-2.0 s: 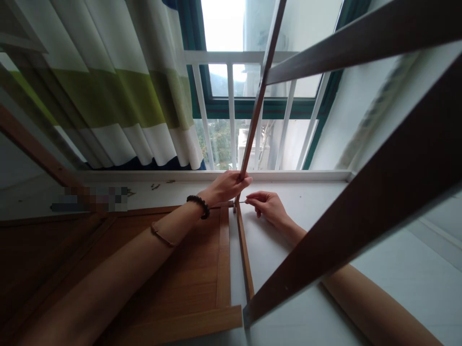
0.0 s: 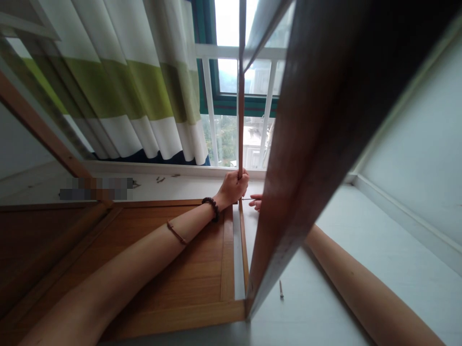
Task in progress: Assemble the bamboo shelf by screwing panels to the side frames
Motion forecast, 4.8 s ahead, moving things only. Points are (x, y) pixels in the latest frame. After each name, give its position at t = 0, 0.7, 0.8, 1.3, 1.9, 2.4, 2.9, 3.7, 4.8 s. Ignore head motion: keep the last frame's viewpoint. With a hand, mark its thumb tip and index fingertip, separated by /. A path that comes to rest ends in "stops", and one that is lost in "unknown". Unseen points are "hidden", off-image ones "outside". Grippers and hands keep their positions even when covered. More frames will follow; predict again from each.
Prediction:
right hand: (258, 204)/(251, 198) (255, 193)/(252, 194) (257, 196)/(252, 194) (252, 198)/(248, 196) (255, 197)/(259, 195) (255, 196)/(253, 198) (254, 193)/(252, 201) (252, 198)/(253, 195) (253, 190)/(252, 198)

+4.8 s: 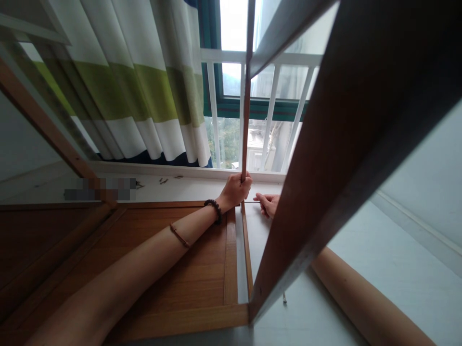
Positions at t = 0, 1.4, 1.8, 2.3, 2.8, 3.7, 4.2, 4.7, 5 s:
partly assembled bamboo shelf: (183, 263) (184, 264) (184, 264) (184, 264) (184, 263) (183, 262) (183, 260) (182, 256) (181, 253)
left hand: (249, 180)/(248, 187) (248, 180)/(248, 187) (248, 180)/(247, 187) (248, 180)/(247, 187) (248, 180)/(247, 187) (248, 180)/(246, 188) (248, 181)/(247, 187) (252, 181)/(248, 187) (253, 190)/(247, 194)
right hand: (255, 193)/(255, 201) (260, 202)/(254, 204) (258, 204)/(253, 205) (254, 200)/(254, 197) (254, 197)/(257, 211) (258, 209)/(253, 204) (254, 195)/(253, 205) unknown

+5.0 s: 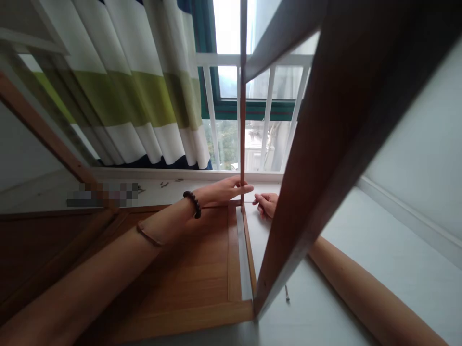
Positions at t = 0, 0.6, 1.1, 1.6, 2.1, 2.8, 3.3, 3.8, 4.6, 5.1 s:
L-shaped hex key: (250, 202) (261, 200) (269, 202) hidden hidden hidden hidden hidden hidden (277, 201)
partly assembled bamboo shelf: (183, 255) (191, 253) (200, 252) (205, 250) (206, 252) (205, 251) (205, 250) (205, 250) (204, 249) (190, 253)
left hand: (252, 191)/(247, 194) (247, 200)/(237, 209) (260, 204)/(246, 209) (265, 198)/(252, 207) (267, 197)/(253, 209) (267, 197)/(253, 209) (264, 198)/(253, 210) (264, 197)/(252, 208) (264, 200)/(252, 208) (204, 242)/(207, 218)
right hand: (254, 194)/(253, 205) (263, 193)/(261, 200) (271, 195)/(272, 196) (276, 202)/(272, 198) (278, 204)/(272, 199) (278, 205)/(272, 204) (277, 203)/(278, 209) (277, 197)/(274, 204) unknown

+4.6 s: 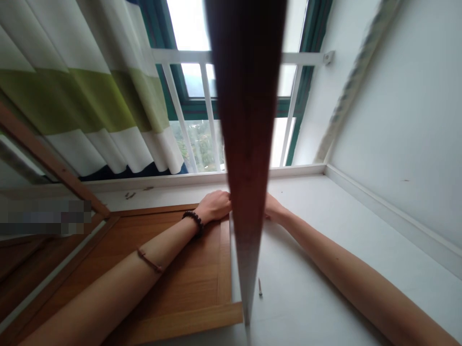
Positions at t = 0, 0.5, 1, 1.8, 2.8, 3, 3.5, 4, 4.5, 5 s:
L-shaped hex key: hidden (251, 200) (255, 210) (261, 230) hidden hidden (273, 231) stops
metal screw: (260, 287) (260, 287) (260, 287) (260, 287) (260, 287) (260, 287) (273, 283) (286, 278) (276, 263) (267, 248)
partly assembled bamboo shelf: (173, 261) (152, 269) (157, 258) (164, 241) (167, 236) stops
left hand: (239, 199)/(229, 209) (172, 254)/(177, 226) (176, 248)/(180, 224) (184, 237)/(189, 211) (223, 270)/(233, 233) (228, 286)/(250, 237) (235, 271)/(261, 257) (237, 264)/(261, 248) (205, 310)/(217, 303) (226, 272)/(245, 250)

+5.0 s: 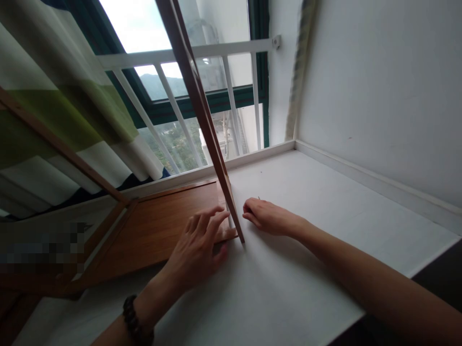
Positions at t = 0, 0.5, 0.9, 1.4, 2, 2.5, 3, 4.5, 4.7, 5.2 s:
metal screw: (252, 217) (242, 208) (245, 221) (245, 230) stops
left hand: (221, 242)/(232, 220) (229, 232)/(246, 217) (233, 231)/(245, 217) (236, 231)/(245, 217) (236, 232)/(244, 222) (235, 231)/(243, 223) (236, 231)/(243, 222) stops
right hand: (245, 216)/(247, 217) (243, 209)/(245, 208) (250, 222)/(249, 221) (250, 231)/(249, 231) (249, 234)/(245, 232) (248, 236)/(246, 237) (246, 231)/(248, 237) stops

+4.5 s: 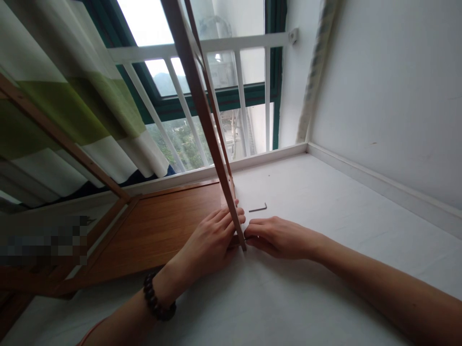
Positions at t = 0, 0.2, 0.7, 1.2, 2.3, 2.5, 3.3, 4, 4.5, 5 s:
L-shaped hex key: (258, 209) (258, 209) (258, 209) (258, 209) (258, 209) (258, 209) (258, 209) (259, 212) (252, 227) (254, 229)
left hand: (238, 241)/(250, 230) (238, 240)/(251, 228) (238, 240)/(249, 229) (238, 240)/(247, 233) (237, 240)/(248, 232) (238, 240)/(248, 231) (237, 240)/(249, 230) (234, 236)/(246, 222) stops
right hand: (252, 243)/(247, 248) (251, 243)/(250, 248) (251, 242)/(250, 246) (251, 243)/(251, 245) (250, 243)/(251, 245) (250, 241)/(253, 246) (250, 241)/(252, 242) (262, 210)/(263, 212) (257, 224)/(260, 228) (259, 225)/(264, 231)

